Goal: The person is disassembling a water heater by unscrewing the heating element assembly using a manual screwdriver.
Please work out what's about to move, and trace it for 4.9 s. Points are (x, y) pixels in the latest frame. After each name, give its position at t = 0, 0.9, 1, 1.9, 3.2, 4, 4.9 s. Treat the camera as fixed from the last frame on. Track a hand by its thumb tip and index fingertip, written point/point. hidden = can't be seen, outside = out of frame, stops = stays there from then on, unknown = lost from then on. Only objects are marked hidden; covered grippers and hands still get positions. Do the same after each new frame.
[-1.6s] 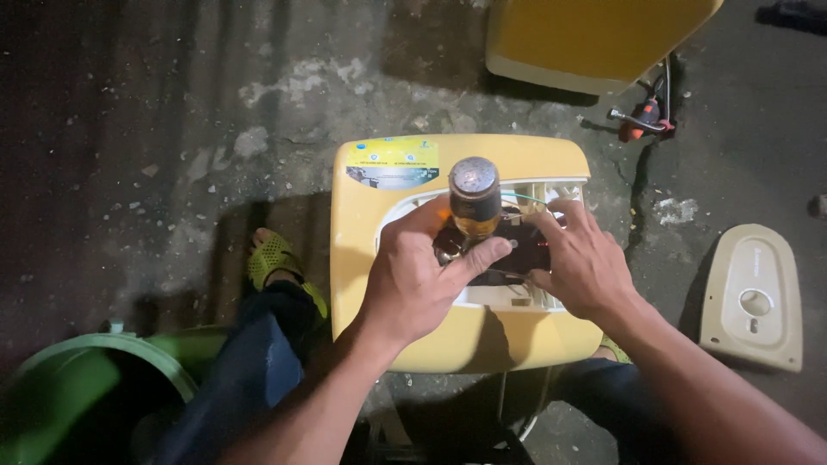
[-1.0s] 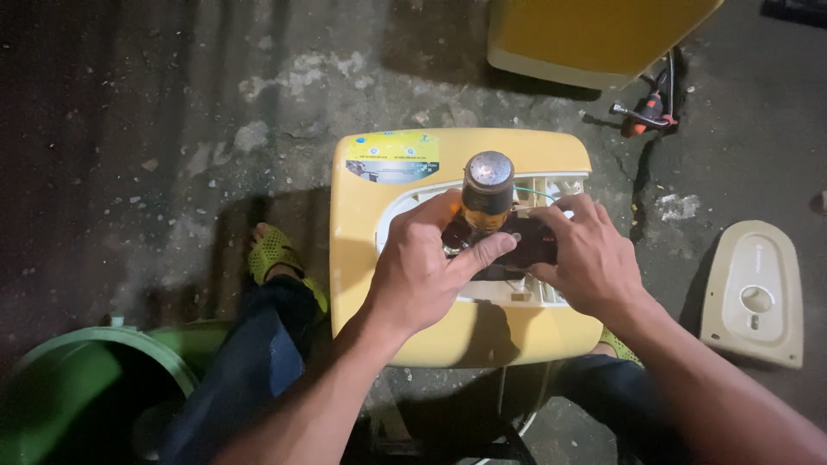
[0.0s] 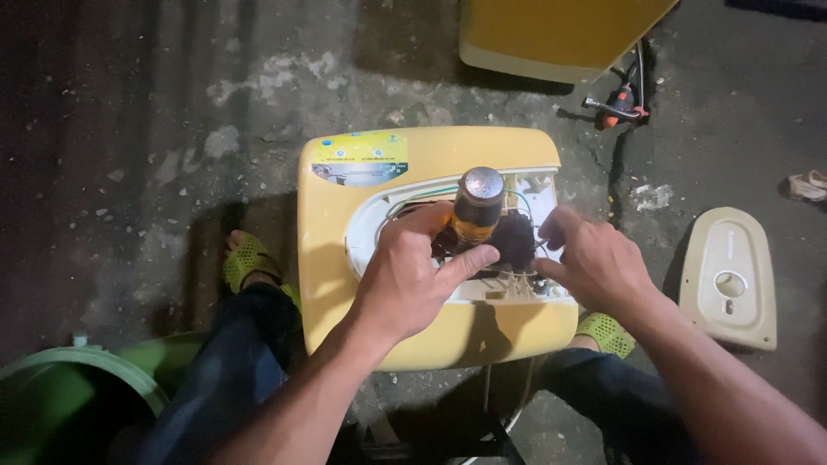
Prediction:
orange and black screwdriver: (474, 222) (472, 225) (477, 227) (571, 235) (583, 249) (580, 254) (570, 245)
left hand: (493, 250)/(484, 222) (485, 256)/(476, 227) (490, 254)/(482, 229) (577, 260)/(559, 245) (542, 271)/(559, 254) (559, 270)/(562, 253) (562, 280)/(543, 243)
right hand: (535, 263)/(549, 240) (502, 268)/(508, 205) (504, 267)/(513, 203) (570, 251)/(586, 213) (620, 265)/(594, 235) (585, 287)/(579, 238) (560, 263)/(570, 227)

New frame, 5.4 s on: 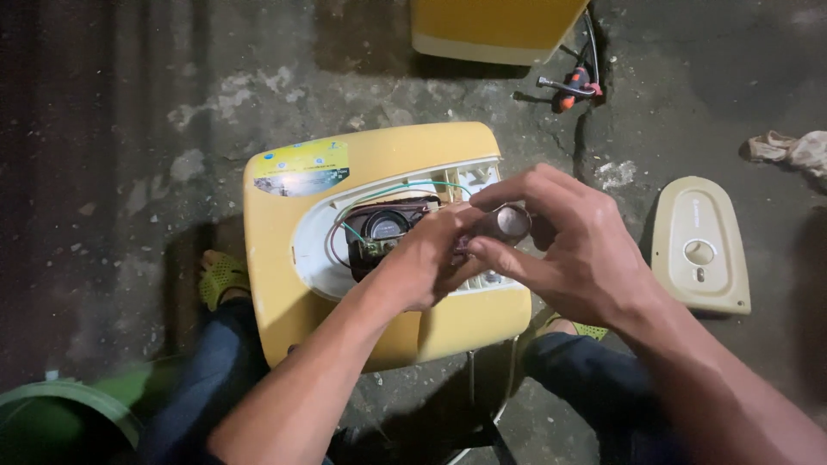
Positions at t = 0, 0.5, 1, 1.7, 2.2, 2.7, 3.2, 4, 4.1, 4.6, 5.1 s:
orange and black screwdriver: (498, 227) (430, 212) (357, 190) (340, 199) (313, 227) (315, 209) (316, 235) (305, 238) (291, 228) (305, 235) (309, 246)
left hand: (483, 266)/(487, 246) (472, 217)/(443, 218) (402, 185)/(386, 207) (369, 182)/(362, 198) (333, 214)/(326, 221) (350, 189)/(345, 208) (346, 227)/(338, 251) (338, 231)/(325, 252) (323, 216)/(306, 241) (333, 233)/(322, 238) (335, 237)/(323, 238)
right hand: (478, 244)/(480, 204) (526, 174)/(532, 174) (454, 273)/(448, 225) (597, 245)/(606, 256) (573, 256)/(580, 263) (495, 169)/(506, 163) (458, 258)/(448, 212) (465, 268)/(464, 213) (465, 268)/(465, 215) (431, 285)/(427, 252) (410, 268)/(411, 256)

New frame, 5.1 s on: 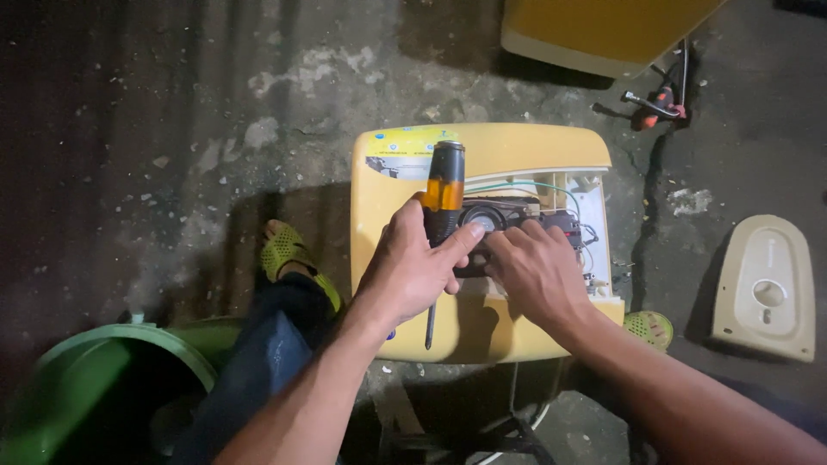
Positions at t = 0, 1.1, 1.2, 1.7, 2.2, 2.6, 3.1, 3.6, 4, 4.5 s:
orange and black screwdriver: (441, 230) (467, 234) (473, 233) (476, 229) (479, 238) (480, 234) (479, 232) (473, 229) (467, 222) (463, 221)
left hand: (476, 226)/(450, 224) (476, 247)/(457, 227) (474, 242)/(470, 219) (472, 247)/(472, 228) (476, 251)/(474, 232) (477, 247)/(476, 228) (475, 245)/(473, 227) (480, 244)/(476, 217) (473, 237)/(467, 221) (465, 235)/(463, 216)
right hand: (496, 266)/(499, 253) (503, 272)/(499, 256) (502, 275)/(499, 259) (493, 271)/(511, 259) (494, 273)/(510, 262) (491, 270)/(510, 265) (490, 266)/(512, 266) (483, 280)/(508, 263) (485, 270)/(493, 257) (483, 276)/(477, 256)

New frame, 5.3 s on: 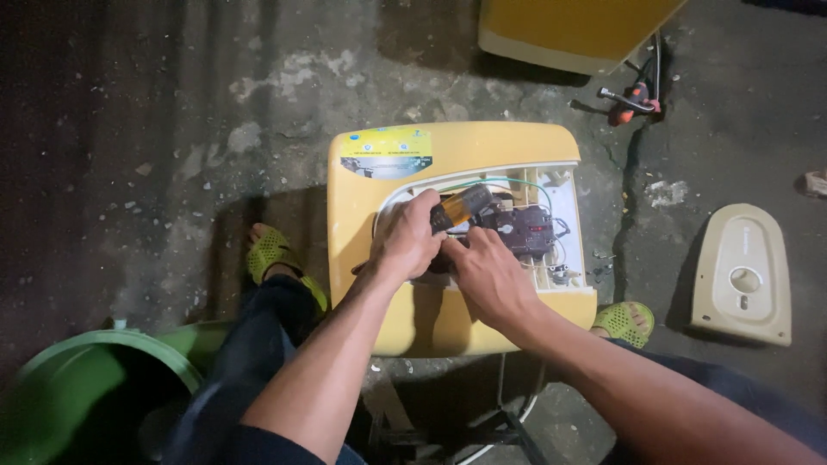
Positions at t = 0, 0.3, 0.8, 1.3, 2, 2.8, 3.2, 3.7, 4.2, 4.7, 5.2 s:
left hand: (443, 233)/(437, 214) (441, 233)/(438, 209) (431, 237)/(434, 216) (428, 234)/(436, 216) (437, 233)/(435, 211) (429, 227)/(433, 211) (431, 230)/(435, 215) (434, 231)/(434, 216) (428, 231)/(433, 214) (430, 230)/(433, 217) (418, 231)/(413, 211)
right hand: (463, 272)/(451, 251) (453, 272)/(448, 249) (459, 270)/(453, 253) (453, 269)/(460, 254) (447, 265)/(451, 253) (451, 266)/(452, 252) (455, 277)/(451, 254) (456, 274)/(455, 254) (456, 274)/(453, 253) (468, 268)/(479, 242) (532, 260)/(524, 210)

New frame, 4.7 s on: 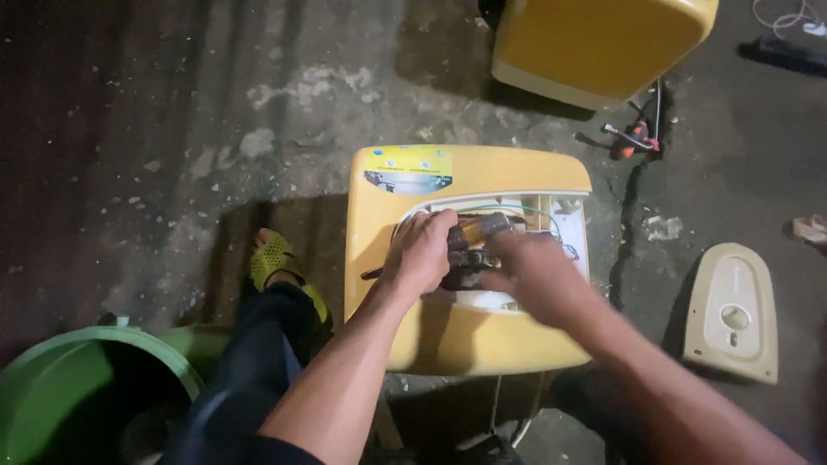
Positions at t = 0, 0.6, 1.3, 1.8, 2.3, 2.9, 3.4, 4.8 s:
orange and black screwdriver: (451, 240) (438, 240) (441, 200) (507, 230) (464, 289) (488, 277) (475, 236) (802, 200)
dark brown thermostat with wires: (533, 254) (527, 255) (586, 204) (764, 175) (658, 281) (621, 278) stops
left hand: (445, 245)/(449, 232) (434, 244)/(431, 225) (470, 205)/(459, 210) (532, 244)/(517, 246) (491, 313)/(490, 294) (521, 284)/(498, 259) (477, 258)/(478, 236) (444, 257)/(465, 255)
right hand: (483, 284)/(493, 260) (543, 280)/(538, 232) (588, 236)/(605, 189) (741, 205)/(789, 178) (646, 288)/(673, 289) (643, 252)/(666, 257) (557, 220)/(563, 178) outside

